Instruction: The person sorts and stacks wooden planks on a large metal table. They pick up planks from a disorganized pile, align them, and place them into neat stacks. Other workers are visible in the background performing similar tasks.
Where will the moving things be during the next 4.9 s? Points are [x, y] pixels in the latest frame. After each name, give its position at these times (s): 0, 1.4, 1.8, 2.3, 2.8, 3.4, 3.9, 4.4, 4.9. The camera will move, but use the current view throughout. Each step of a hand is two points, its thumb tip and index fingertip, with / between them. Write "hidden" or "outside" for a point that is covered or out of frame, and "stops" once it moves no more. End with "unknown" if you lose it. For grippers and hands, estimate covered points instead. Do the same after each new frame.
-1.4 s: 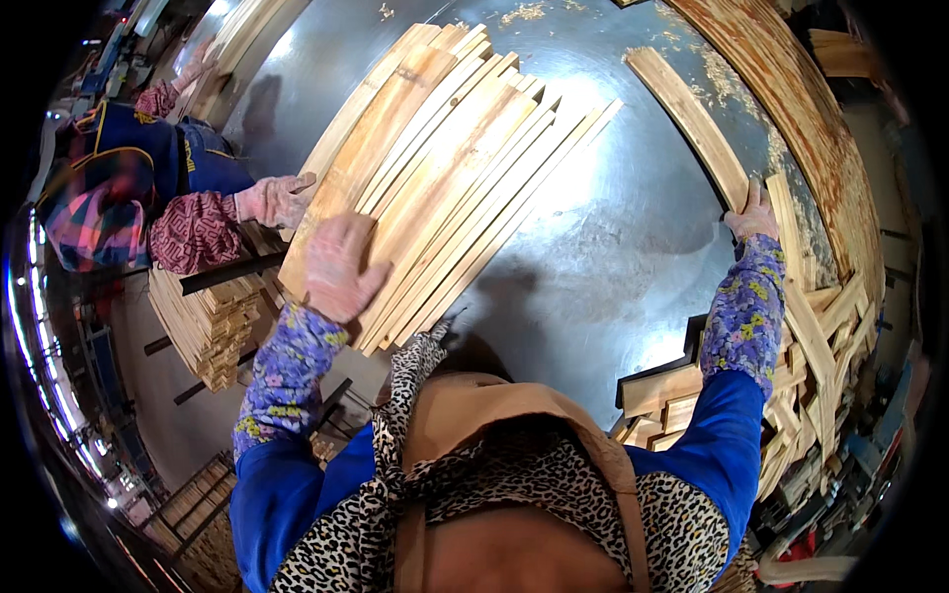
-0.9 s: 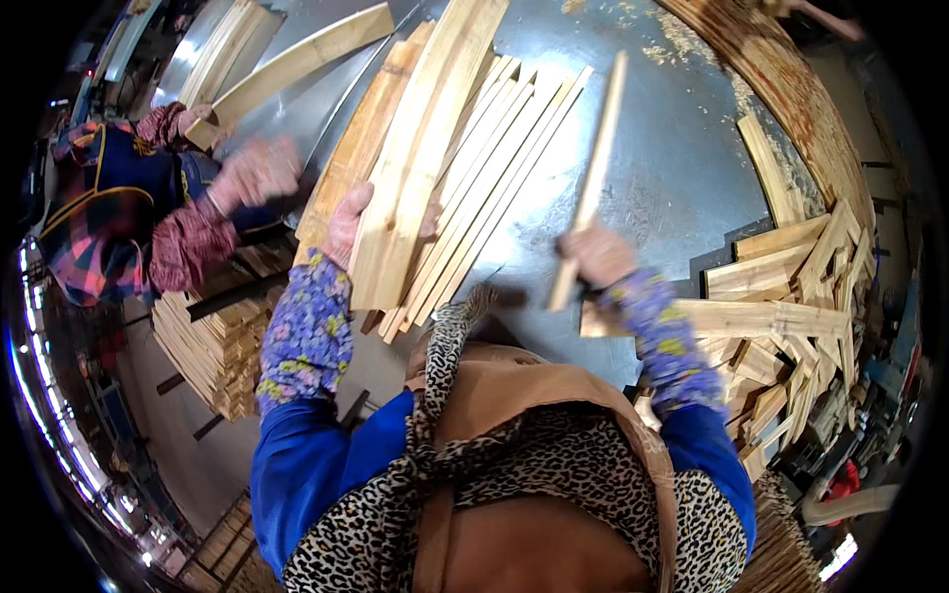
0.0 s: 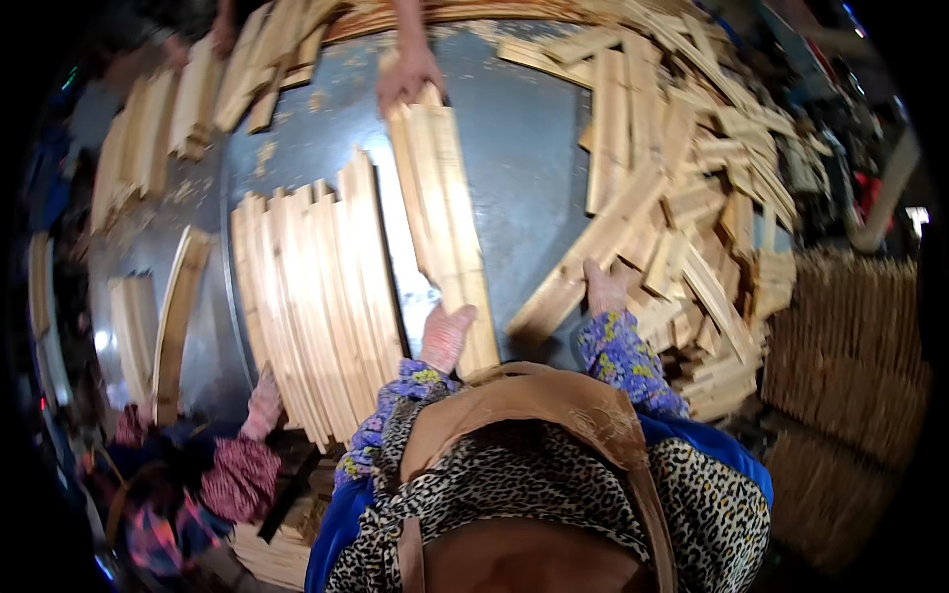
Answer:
knotted wooden plank: [586, 255] [358, 263] [358, 257] [366, 249] [348, 259] [369, 255] [331, 246] [382, 225] [500, 208]
wide plank with dark marks: hidden hidden [598, 157] [544, 276] [516, 236] [455, 230] [472, 219] [433, 195] hidden
left hand: [474, 305]/[463, 296] [393, 336]/[390, 310] [391, 333]/[392, 316] [387, 324]/[384, 306] [377, 348]/[372, 323] [391, 339]/[383, 320] [350, 325]/[369, 311] [422, 322]/[428, 315] [434, 302]/[411, 283]
right hand: [587, 262]/[607, 257] [590, 187]/[621, 152] [598, 196]/[601, 172] [587, 309]/[558, 284] [582, 305]/[559, 255] [474, 257]/[474, 238] [460, 221]/[473, 219] [399, 267]/[393, 254] [498, 253]/[510, 234]

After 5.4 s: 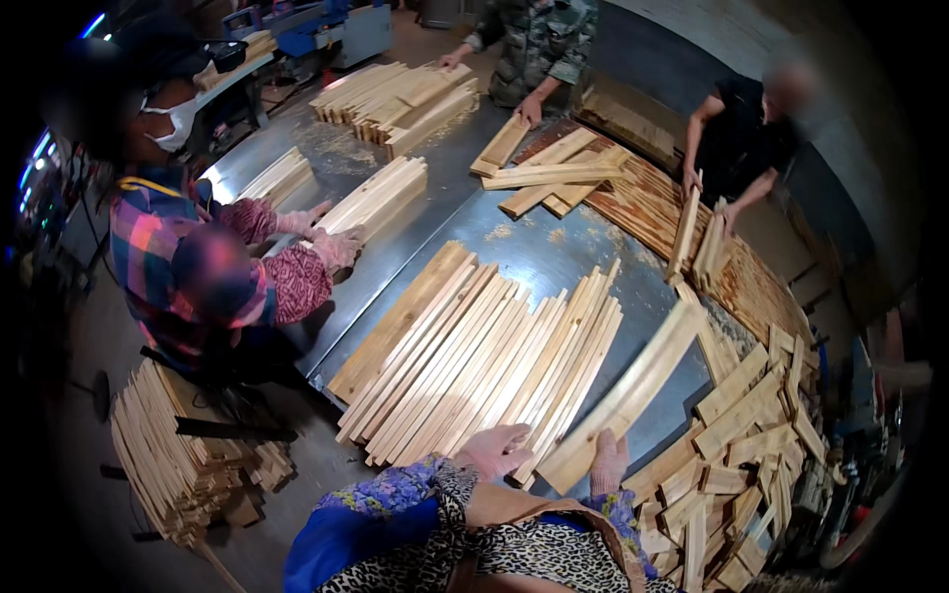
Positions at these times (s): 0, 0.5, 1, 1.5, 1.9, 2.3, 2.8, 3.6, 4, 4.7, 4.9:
knotted wooden plank: [623, 393] [507, 292] [461, 234] [456, 134] [456, 134] [456, 134] [456, 134] [456, 134] hidden hidden hidden
pale wooden plank: hidden hidden [690, 355] [690, 355] [690, 355] [690, 355] [690, 355] [628, 395] [626, 388] [585, 391] [585, 391]
pale wooden plank: hidden hidden hidden hidden hidden hidden hidden [749, 393] [709, 411] [649, 437] [615, 404]
left hand: [531, 453]/[523, 427] [501, 367]/[494, 365] [473, 280]/[472, 275] [508, 269]/[496, 255] [554, 467]/[571, 439] [556, 456]/[559, 441] [552, 448]/[545, 442] [590, 422]/[580, 417] [602, 407]/[594, 402] [611, 488]/[598, 446] [572, 483]/[579, 444]
right hand: [608, 430]/[602, 424] [581, 400]/[592, 389] [567, 434]/[583, 418] [564, 434]/[582, 417] [561, 433]/[582, 414] [561, 426]/[578, 411] [652, 364]/[645, 374] [732, 396]/[738, 370] [683, 410]/[684, 391] [638, 447]/[658, 428] [666, 423]/[681, 389]

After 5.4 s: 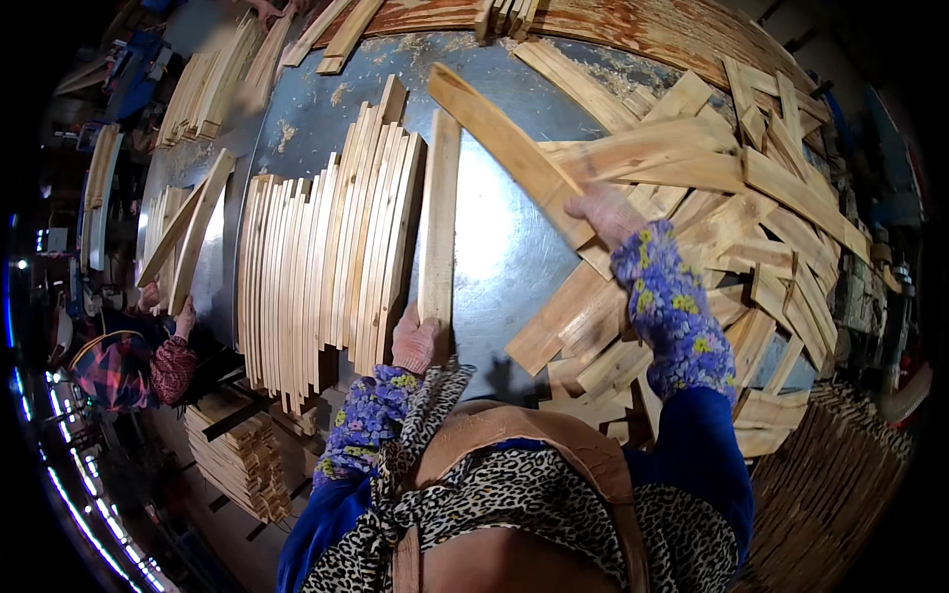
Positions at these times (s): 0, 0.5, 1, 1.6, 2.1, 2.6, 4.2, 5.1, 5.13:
pale wooden plank: [439, 222] [420, 234] hidden hidden hidden hidden hidden hidden hidden
orange-brown plank: [519, 163] [476, 227] [647, 328] [688, 492] [739, 472] stops
brown-streaked plank: hidden hidden hidden [768, 402] [768, 402] [770, 408] [718, 446] [702, 459] [707, 447]
wide yellowish plank: hidden hidden hidden [746, 437] [746, 437] [744, 439] [771, 469] [767, 487] [767, 487]
left hand: [431, 319]/[428, 297] [406, 339]/[409, 304] [402, 339]/[402, 304] [373, 304]/[374, 265] [728, 406]/[753, 390] [735, 416]/[728, 378] [673, 431]/[718, 428] [689, 466]/[735, 449] [688, 459]/[734, 439]
right hand: [565, 205]/[562, 197] [508, 299]/[507, 270] [600, 413]/[614, 391] [649, 487]/[650, 486] [659, 444]/[662, 441] [717, 431]/[709, 420] [703, 446]/[702, 450] [685, 439]/[690, 443] [689, 436]/[691, 438]

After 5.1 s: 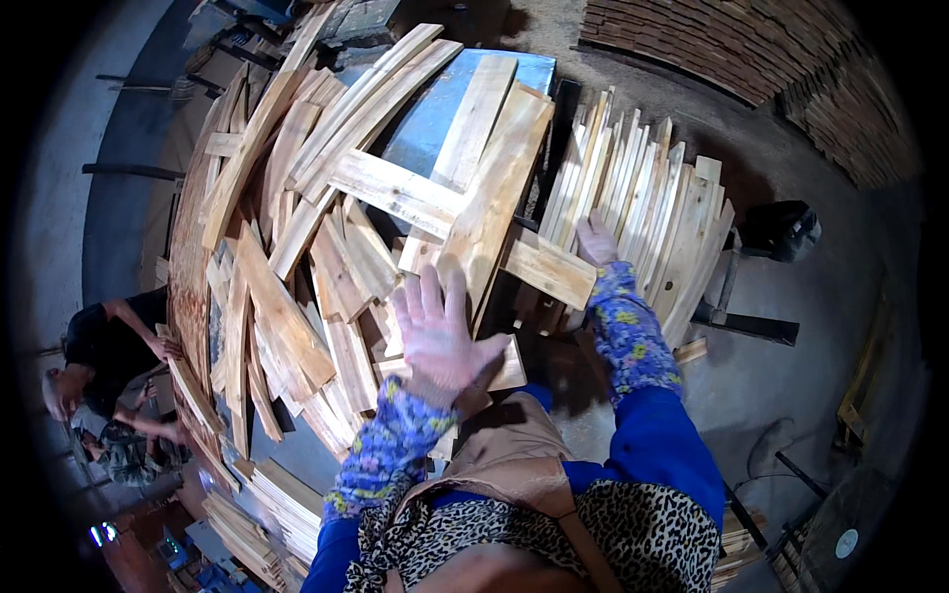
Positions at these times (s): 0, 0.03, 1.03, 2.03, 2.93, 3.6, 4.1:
brown-streaked plank: [611, 193] [592, 188] hidden hidden hidden hidden hidden
wide yellowish plank: [494, 200] [494, 200] [428, 238] [565, 235] [337, 338] [311, 519] [325, 513]
yellowish knotted plank: hidden hidden [488, 184] [488, 184] [457, 249] [507, 192] hidden
left hand: [491, 332]/[452, 269] [484, 332]/[444, 269] [400, 370]/[439, 310] [516, 391]/[506, 348] [412, 420]/[412, 370] [372, 526]/[349, 527] [390, 542]/[370, 538]
right hand: [570, 235]/[582, 219] [565, 230]/[576, 218] [613, 246]/[619, 223] [576, 246]/[561, 220] [426, 299]/[421, 273] [479, 154]/[508, 144] [350, 415]/[366, 425]

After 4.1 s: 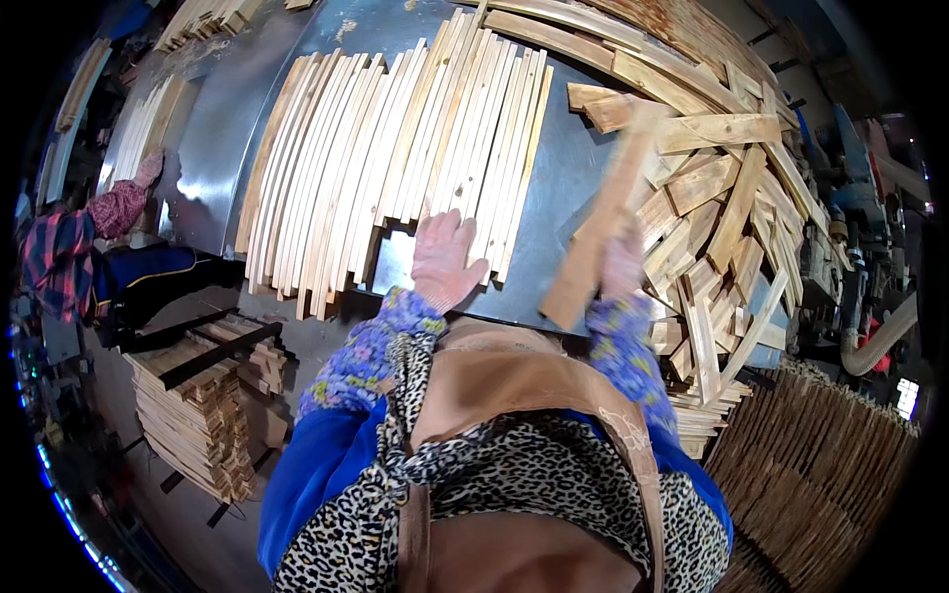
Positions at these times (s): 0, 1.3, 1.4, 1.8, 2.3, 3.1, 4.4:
row of edge-stacked planks: [393, 163] [393, 163] [393, 163] [393, 163] [423, 133] [431, 150] [390, 199]
tan wooden plank: [605, 215] [408, 247] [367, 217] [286, 199] [280, 205] stops
light brown plank: hidden [523, 161] [571, 170] [519, 179] [530, 141] [555, 161] [527, 215]
left hand: [484, 265]/[472, 229] [387, 248]/[399, 198] [346, 250]/[322, 192] [364, 186]/[331, 147] [436, 48]/[399, 63] [463, 93]/[426, 89] [347, 279]/[344, 242]
right hand: [647, 237]/[633, 249] [561, 196]/[544, 203] [592, 170]/[580, 180] [516, 159]/[525, 159] [522, 146]/[528, 143] [546, 137]/[547, 131] [523, 240]/[527, 220]

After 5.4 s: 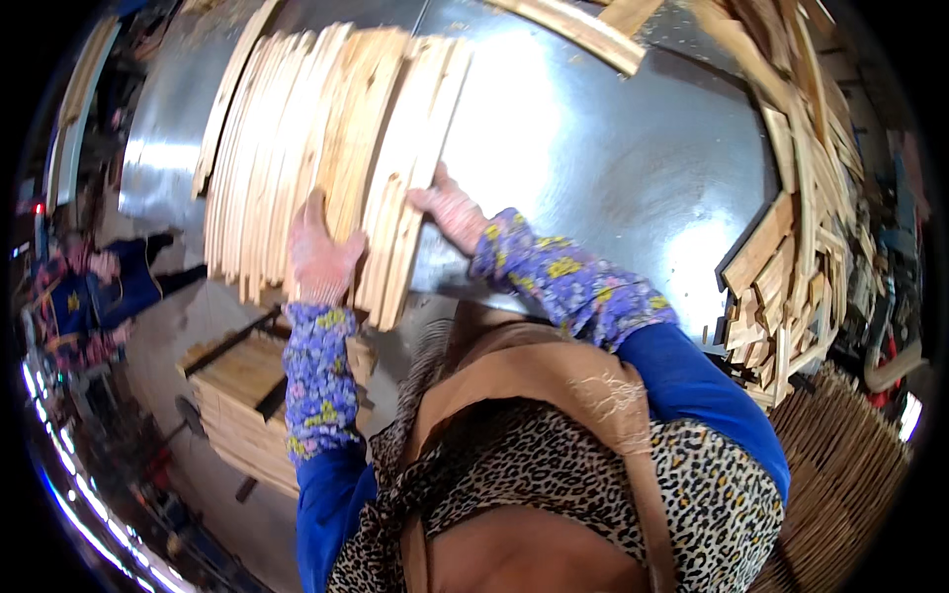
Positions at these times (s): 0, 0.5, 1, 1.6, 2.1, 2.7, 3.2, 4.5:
row of edge-stacked planks: [334, 170] [307, 159] stops
tan wooden plank: [350, 156] [336, 149] [324, 169] [324, 169] [324, 169] [324, 169] hidden hidden
golden wooden plank: hidden hidden [790, 204] [759, 209] [665, 196] [676, 201] [647, 190] [449, 190]
pale wooden plank: hidden hidden [805, 207] [801, 187] [720, 196] [695, 211] [670, 200] [462, 205]
reddish wooden plank: hidden hidden [741, 244] [741, 244] [741, 244] [730, 205] [718, 178] hidden
left hand: [357, 235]/[315, 190] [349, 227]/[308, 191] [518, 202]/[501, 171] [711, 222]/[690, 207] [649, 205]/[650, 207] [667, 195]/[671, 238] [641, 181]/[636, 216] [421, 282]/[400, 236]
right hand: [404, 192]/[421, 161] [564, 105]/[582, 71] [771, 217]/[799, 210] [766, 222]/[747, 213] [667, 267]/[659, 255] [712, 237]/[735, 231] [695, 165]/[733, 174] [550, 165]/[544, 164]

